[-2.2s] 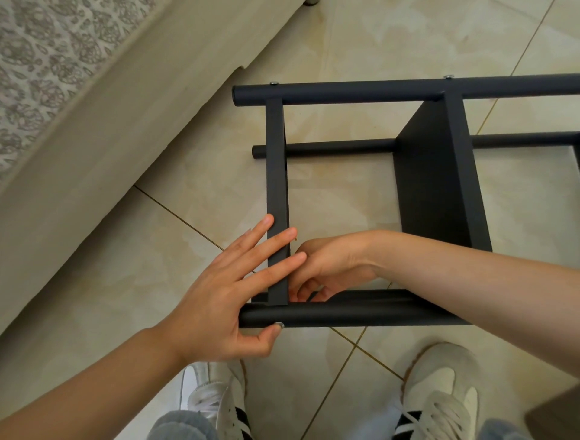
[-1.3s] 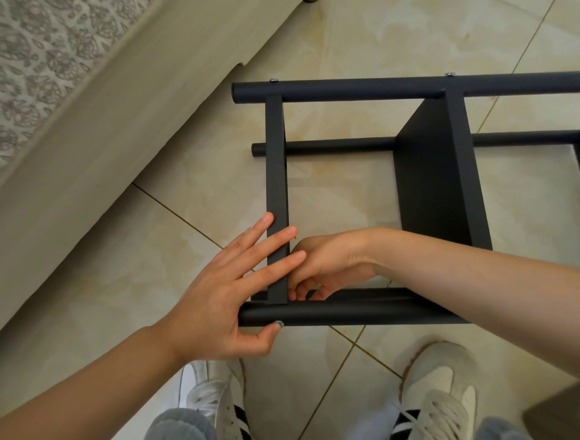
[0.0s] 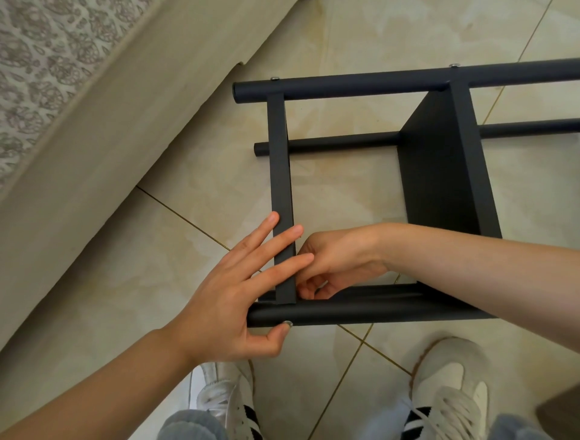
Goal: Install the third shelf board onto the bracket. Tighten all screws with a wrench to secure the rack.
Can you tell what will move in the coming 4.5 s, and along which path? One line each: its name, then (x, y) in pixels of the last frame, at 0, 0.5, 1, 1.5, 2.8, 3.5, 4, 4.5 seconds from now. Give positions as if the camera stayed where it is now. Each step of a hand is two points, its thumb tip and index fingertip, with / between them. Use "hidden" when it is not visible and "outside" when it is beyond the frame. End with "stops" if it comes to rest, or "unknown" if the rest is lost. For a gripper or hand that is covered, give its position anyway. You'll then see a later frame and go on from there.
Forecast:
black three-tier shelf rack: (447, 189) (447, 189) (448, 189) (448, 188) (459, 219) outside hidden hidden
left hand: (288, 315)/(309, 247) (290, 315)/(311, 247) (289, 314)/(310, 246) (290, 314)/(309, 246) (282, 326)/(275, 265) (289, 302)/(283, 219) unknown
right hand: (291, 289)/(289, 296) (294, 293)/(288, 295) (291, 295)/(278, 296) (288, 293)/(276, 297) (354, 315)/(334, 298) (434, 302)/(401, 260) unknown

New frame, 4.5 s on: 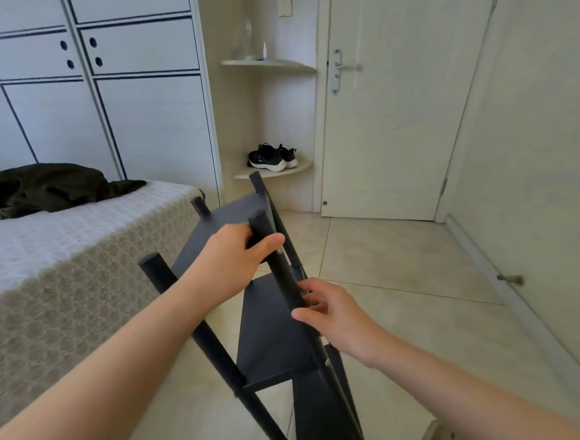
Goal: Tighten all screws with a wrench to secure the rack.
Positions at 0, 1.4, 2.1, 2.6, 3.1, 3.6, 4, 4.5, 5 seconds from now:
black three-tier shelf rack: (276, 331) (314, 376) (314, 392) (305, 378) (309, 381) (306, 379) (313, 371) (326, 347) (327, 352)
left hand: (279, 234)/(263, 258) (320, 308)/(327, 282) (343, 343)/(336, 317) (351, 355)/(346, 342) (345, 323)/(347, 309) (334, 301)/(323, 280) (341, 292)/(336, 273) (352, 279)/(348, 265) (355, 282)/(348, 269)
right hand: (290, 307)/(286, 290) (336, 371)/(339, 347) (332, 381)/(332, 367) (332, 405)/(328, 391) (326, 387)/(320, 370) (322, 371)/(319, 352) (327, 362)/(323, 347) (374, 400)/(371, 391) outside

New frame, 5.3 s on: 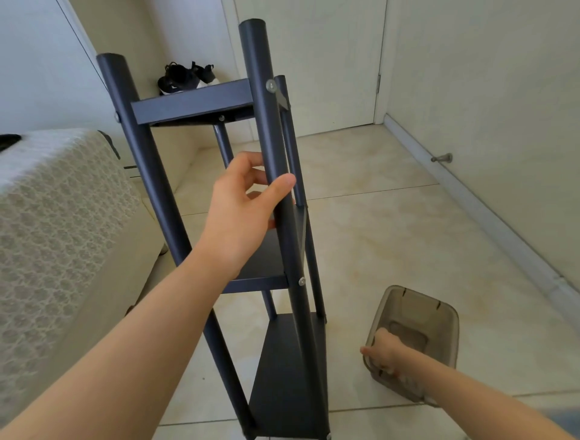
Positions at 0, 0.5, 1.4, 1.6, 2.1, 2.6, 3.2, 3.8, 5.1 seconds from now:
black three-tier shelf rack: (267, 254) (265, 246) (267, 242) (266, 242) (266, 244) (243, 246) (244, 241) (240, 255) (238, 266)
small silver wrench: hidden hidden (352, 363) (351, 364) (351, 332) (352, 283) (296, 183) (240, 134) (211, 131)
translucent brown plastic bin: (412, 343) (382, 371) (375, 338) stops
left hand: (289, 171)/(277, 159) (276, 166)/(269, 157) (259, 170)/(257, 165) (259, 172)/(256, 164) (262, 176)/(259, 175) (221, 172)/(225, 168) (230, 175)/(232, 170) (215, 187)/(225, 190) (205, 173)/(197, 196)
right hand: (362, 346)/(379, 342) (350, 387)/(350, 386) (361, 371)/(357, 367) (363, 367)/(357, 365) (362, 373)/(363, 367) (358, 280)/(362, 289) (307, 206)/(297, 200) (252, 158)/(239, 165) (227, 155)/(216, 163)

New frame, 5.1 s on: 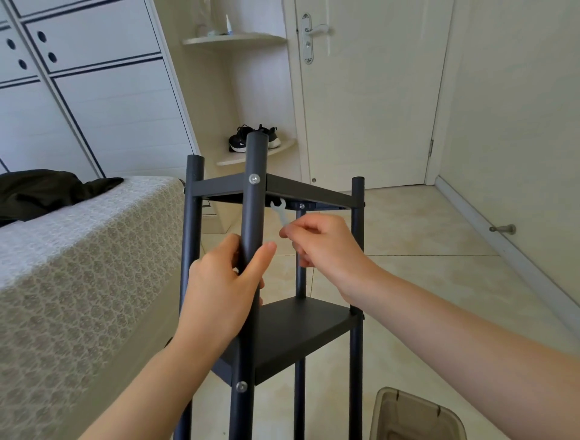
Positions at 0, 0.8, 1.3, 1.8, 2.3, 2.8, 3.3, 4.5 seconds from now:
black three-tier shelf rack: (285, 331) (270, 343) (263, 348) (268, 347) (267, 345) (262, 350) stops
small silver wrench: (282, 214) (266, 221) (253, 220) (250, 215) (249, 216) stops
left hand: (270, 243)/(259, 261) (241, 253)/(232, 278) (231, 260)/(225, 283) (240, 259)/(232, 282) (242, 261)/(228, 287) (233, 263)/(216, 293) stops
right hand: (288, 226)/(277, 230) (262, 235)/(255, 241) (255, 235)/(241, 248) (250, 225)/(239, 238) (241, 227)/(236, 234) (232, 224)/(233, 236) (237, 229)/(238, 250) (237, 225)/(240, 247)

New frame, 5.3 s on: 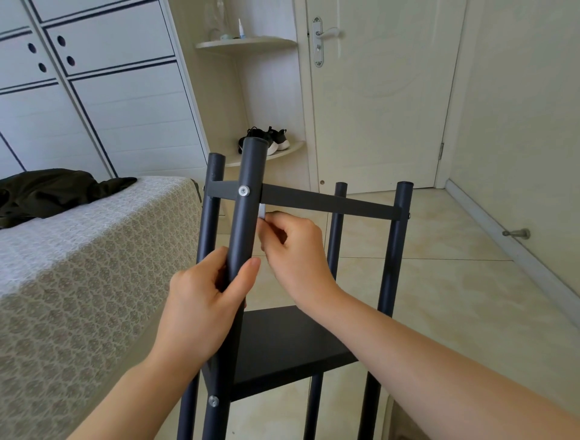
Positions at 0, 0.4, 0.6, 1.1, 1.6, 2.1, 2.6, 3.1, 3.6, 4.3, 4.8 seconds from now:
black three-tier shelf rack: (281, 345) (283, 346) (286, 345) (278, 347) (271, 347) (273, 346) (271, 345) (268, 343) (262, 342) (250, 337) (247, 340)
small silver wrench: (262, 211) (269, 216) (272, 216) (259, 218) (248, 215) (271, 223) (378, 265) (381, 262) (370, 241) (352, 244) (347, 246)
left hand: (253, 260)/(237, 284) (258, 254)/(237, 286) (256, 263)/(238, 287) (249, 274)/(231, 278) (243, 270)/(229, 275) (240, 267)/(223, 275) (242, 266)/(228, 263) (234, 265)/(223, 260) (211, 262)/(200, 259) (178, 271)/(169, 257) (171, 270)/(160, 254)
right hand: (256, 219)/(254, 240) (263, 230)/(256, 243) (265, 228)/(259, 244) (248, 229)/(251, 251) (242, 222)/(246, 245) (268, 237)/(263, 242) (375, 275)/(371, 285) (373, 275)/(370, 284) (360, 256)/(355, 257) (341, 259)/(337, 258) (339, 264)/(334, 269)

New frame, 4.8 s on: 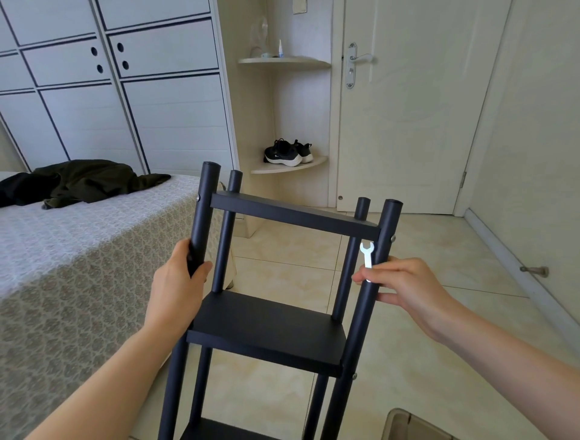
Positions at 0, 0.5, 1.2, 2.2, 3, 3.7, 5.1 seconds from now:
black three-tier shelf rack: (267, 331) (292, 328) (325, 337) (326, 333) (331, 346) (324, 345) (319, 349)
small silver wrench: (367, 258) (371, 241) (377, 234) (344, 217) (354, 232) (318, 228) (303, 220)
left hand: (205, 261)/(198, 245) (215, 264)/(203, 257) (239, 266)/(228, 259) (366, 298)/(358, 282) (336, 286)/(328, 277) (312, 281)/(307, 258) (301, 287)/(292, 267)
right hand: (358, 273)/(353, 277) (360, 258)/(351, 259) (365, 252)/(359, 258) (335, 233)/(323, 230) (348, 246)/(346, 268) (319, 239)/(305, 249) (295, 229)/(297, 251)

